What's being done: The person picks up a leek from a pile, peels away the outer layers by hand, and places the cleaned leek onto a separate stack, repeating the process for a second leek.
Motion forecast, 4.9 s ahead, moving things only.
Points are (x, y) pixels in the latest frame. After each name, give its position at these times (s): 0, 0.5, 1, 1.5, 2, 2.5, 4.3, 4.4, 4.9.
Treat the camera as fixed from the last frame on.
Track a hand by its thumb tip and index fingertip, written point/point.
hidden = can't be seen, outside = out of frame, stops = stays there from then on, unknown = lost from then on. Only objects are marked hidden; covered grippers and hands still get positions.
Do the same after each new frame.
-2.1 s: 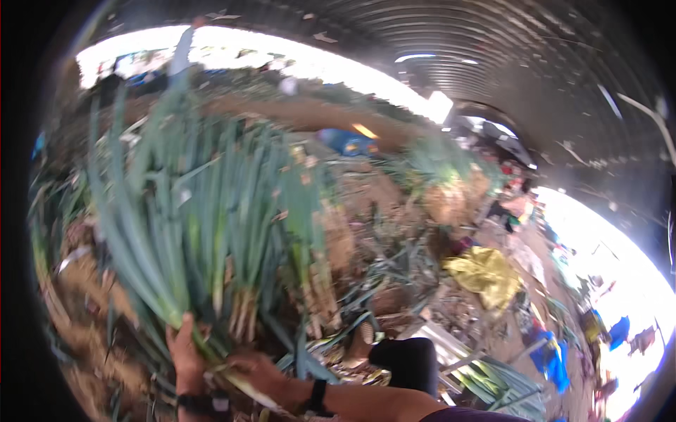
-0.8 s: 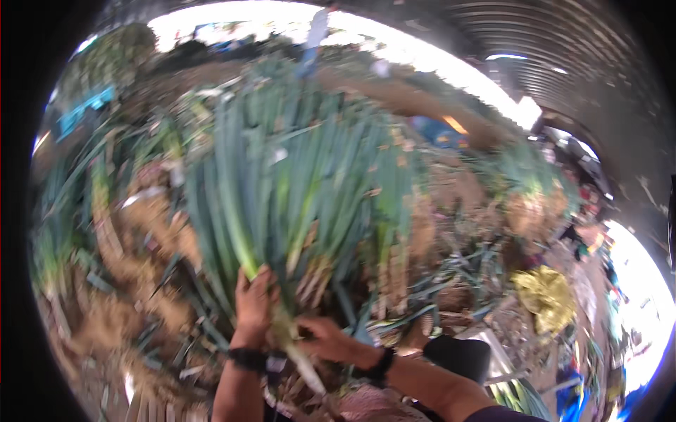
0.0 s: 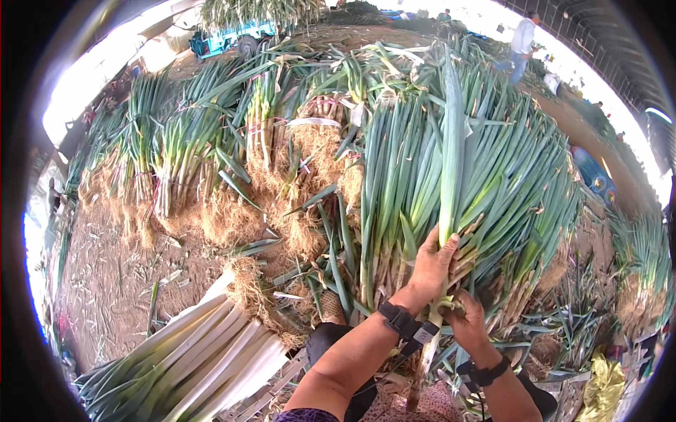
long leek with white stalk: (446, 230) (417, 220) (386, 207) (399, 212) (414, 218) (375, 215) (323, 203) (337, 209) (359, 215)
left hand: (455, 235)/(454, 233) (427, 217)/(426, 221) (394, 202)/(395, 207) (411, 216)/(414, 215) (419, 227)/(435, 242) (382, 212)/(387, 227) (362, 291)/(378, 266) (378, 297)/(387, 274) (394, 292)/(397, 275)
right hand: (442, 310)/(446, 302) (436, 349)/(439, 338) (451, 358)/(453, 346) (432, 315)/(431, 312) (462, 292)/(446, 290) (470, 406)/(463, 408) (390, 374)/(401, 360) (393, 374)/(402, 363) (397, 372)/(404, 359)

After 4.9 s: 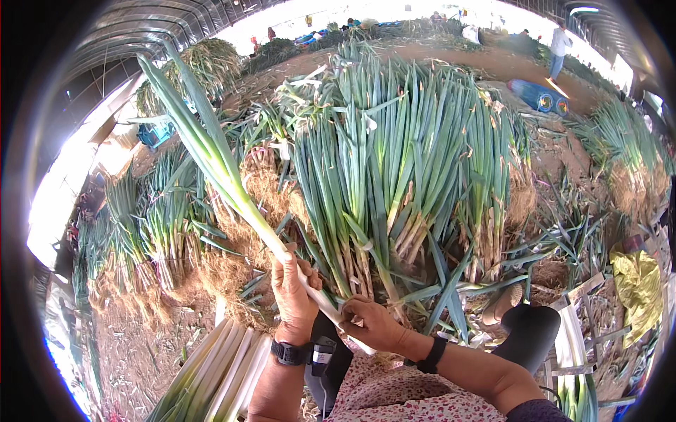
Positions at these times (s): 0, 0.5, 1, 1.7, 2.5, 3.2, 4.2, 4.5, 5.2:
long leek with white stalk: (254, 218) (255, 219) (219, 236) (210, 245) (204, 240) (200, 254) (173, 263) (203, 269) (162, 379)
left hand: (287, 255)/(293, 247) (288, 255)/(293, 248) (249, 264)/(257, 256) (231, 287)/(262, 276) (232, 268)/(241, 256) (216, 264)/(224, 263) (191, 280)/(224, 289) (214, 278)/(226, 275) (131, 371)/(139, 379)
right hand: (342, 326)/(344, 315) (341, 321)/(347, 315) (354, 338)/(354, 329) (349, 323)/(353, 318) (326, 338)/(332, 332) (385, 349)/(386, 338) (360, 312)/(361, 320) (372, 313)/(370, 312) (326, 322)/(314, 279)

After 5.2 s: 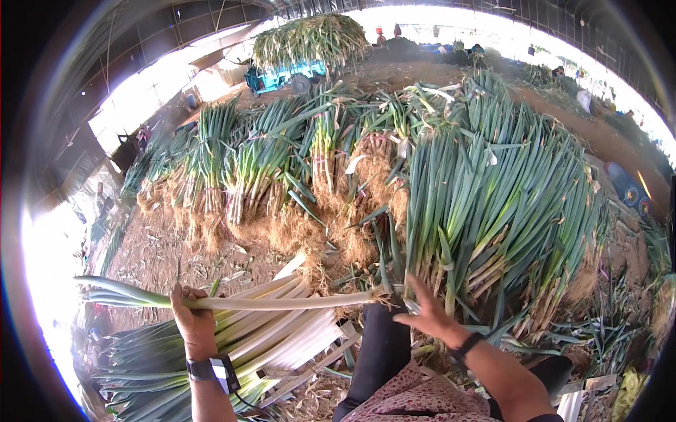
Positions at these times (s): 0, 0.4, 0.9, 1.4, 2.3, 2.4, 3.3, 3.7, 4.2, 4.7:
long leek with white stalk: (206, 303) (198, 313) (216, 346) (228, 354) (233, 353) (233, 353) hidden hidden hidden hidden
slender peeled leek: (287, 269) (287, 269) (287, 269) (287, 269) (287, 269) (287, 269) (278, 277) (274, 264) (347, 189) outside
left hand: (175, 281)/(179, 293) (156, 305)/(160, 314) (177, 342)/(184, 344) (215, 354)/(224, 364) (239, 364)/(237, 350) (240, 369)/(240, 355) (294, 255)/(307, 261) (338, 253)/(338, 247) (410, 331)/(409, 313) outside
right hand: (402, 318)/(413, 276) (463, 265)/(460, 262) (512, 320)/(510, 322) (511, 323)/(507, 324) (506, 330)/(503, 332) (504, 331)/(502, 333) (505, 345)/(504, 349) (480, 316)/(478, 321) (405, 306)/(408, 281) (394, 352)/(385, 343)

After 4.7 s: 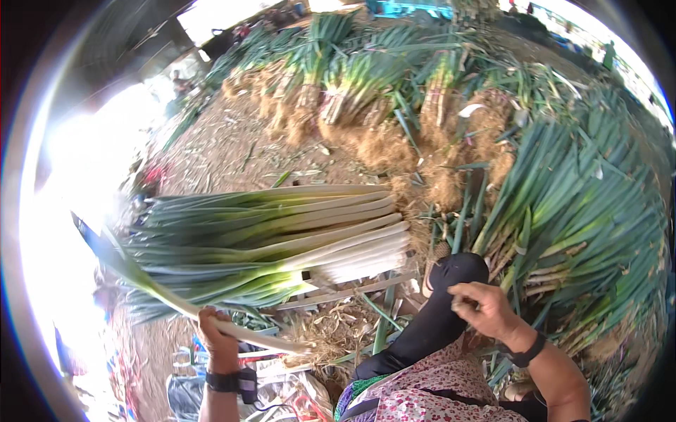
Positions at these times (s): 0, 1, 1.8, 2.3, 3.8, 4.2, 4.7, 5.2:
thick leek with bent leaf: (514, 269) (514, 269) (520, 284) (539, 262) (615, 159) hidden hidden hidden
leafy unpeeled leek: hidden (528, 230) (528, 230) (528, 230) (528, 230) (528, 230) (528, 230) (519, 242)
left hand: (213, 310)/(210, 309) (533, 172)/(533, 184) (530, 213)/(529, 213) (552, 208)/(556, 216) (519, 187)/(513, 179) (523, 192)/(523, 193) (524, 187)/(524, 187) (513, 190)/(515, 190)
right hand: (457, 307)/(453, 293) (510, 331)/(507, 334) (512, 298)/(510, 297) (534, 299)/(529, 295) (615, 132)/(610, 145) (569, 112)/(568, 121) (518, 260)/(514, 264) (495, 260)/(495, 263)

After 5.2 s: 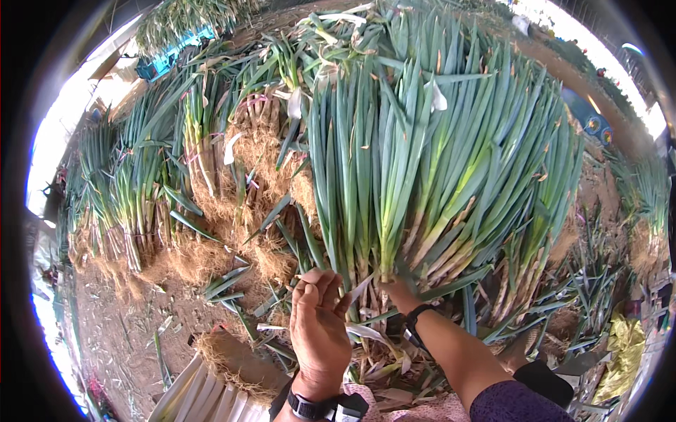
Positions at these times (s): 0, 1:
leafy unpeeled leek: (390, 237) (431, 299)
left hand: (304, 293)/(312, 276) (420, 291)/(423, 283)
right hand: (376, 286)/(380, 283) (419, 361)/(408, 348)

